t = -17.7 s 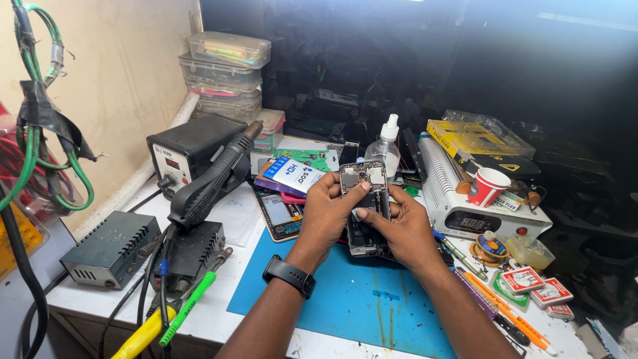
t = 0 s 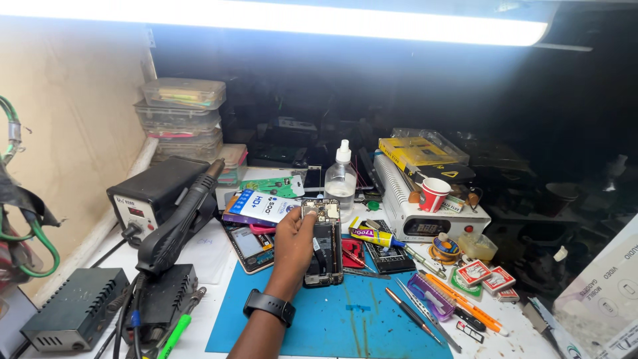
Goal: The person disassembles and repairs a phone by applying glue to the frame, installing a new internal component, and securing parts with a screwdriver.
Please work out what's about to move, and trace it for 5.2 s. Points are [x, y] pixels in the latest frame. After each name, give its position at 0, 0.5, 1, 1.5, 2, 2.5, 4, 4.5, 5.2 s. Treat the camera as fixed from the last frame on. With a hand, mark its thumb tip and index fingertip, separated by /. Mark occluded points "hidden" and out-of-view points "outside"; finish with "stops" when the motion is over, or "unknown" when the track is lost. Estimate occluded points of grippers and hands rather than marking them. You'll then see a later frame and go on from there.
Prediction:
opened smartphone: [322, 242] [311, 237] [309, 232] [290, 228] [295, 225] [292, 229] [297, 230] [292, 227] [292, 227]
red precision screwdriver: [357, 260] [357, 260] [357, 260] [338, 246] [338, 254] [328, 262] [335, 293] stops
left hand: [313, 212]/[322, 212] [291, 209]/[303, 208] [287, 209]/[298, 209] [266, 206]/[277, 204] [271, 202]/[283, 200] [269, 205]/[280, 204] [270, 206]/[284, 208] [266, 205]/[278, 204] [266, 206]/[279, 205]

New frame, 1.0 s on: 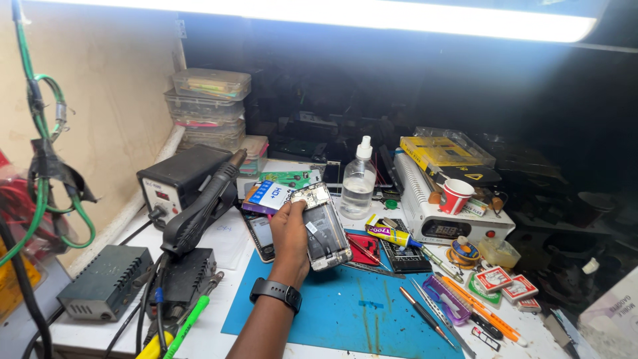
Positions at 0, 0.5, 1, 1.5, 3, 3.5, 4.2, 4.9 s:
opened smartphone: [322, 226] [303, 221] [308, 219] [305, 222] [311, 223] [305, 221] [305, 221] [308, 225]
red precision screwdriver: [367, 253] [351, 241] [350, 250] [341, 257] [348, 290] stops
left hand: [301, 203]/[312, 203] [281, 198]/[292, 197] [286, 195]/[298, 194] [284, 197]/[295, 197] stops

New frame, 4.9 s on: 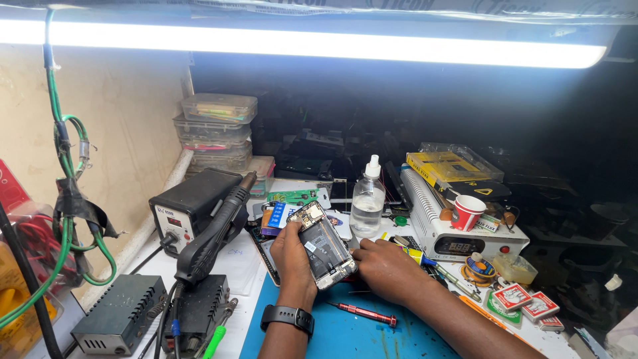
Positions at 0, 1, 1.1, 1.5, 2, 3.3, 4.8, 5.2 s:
opened smartphone: [323, 245] [316, 242] [319, 242] [334, 249] [357, 277] [363, 278] [361, 290] [357, 284]
small black phone board cover: hidden [353, 244] [353, 244] [379, 217] [369, 232] [366, 236] [374, 250] [368, 243]
left hand: [296, 222]/[309, 221] [290, 222]/[301, 222] [291, 222]/[303, 221] [310, 221]/[313, 215] [353, 223]/[360, 240] [370, 234]/[369, 238] [377, 245]/[374, 245] [368, 238]/[368, 239]
right hand: [364, 274]/[358, 266] [365, 267]/[361, 261] [367, 263]/[361, 253] [395, 220]/[393, 218] [383, 231]/[376, 226] [379, 236]/[380, 230] [393, 243]/[391, 240] [393, 230]/[392, 225]

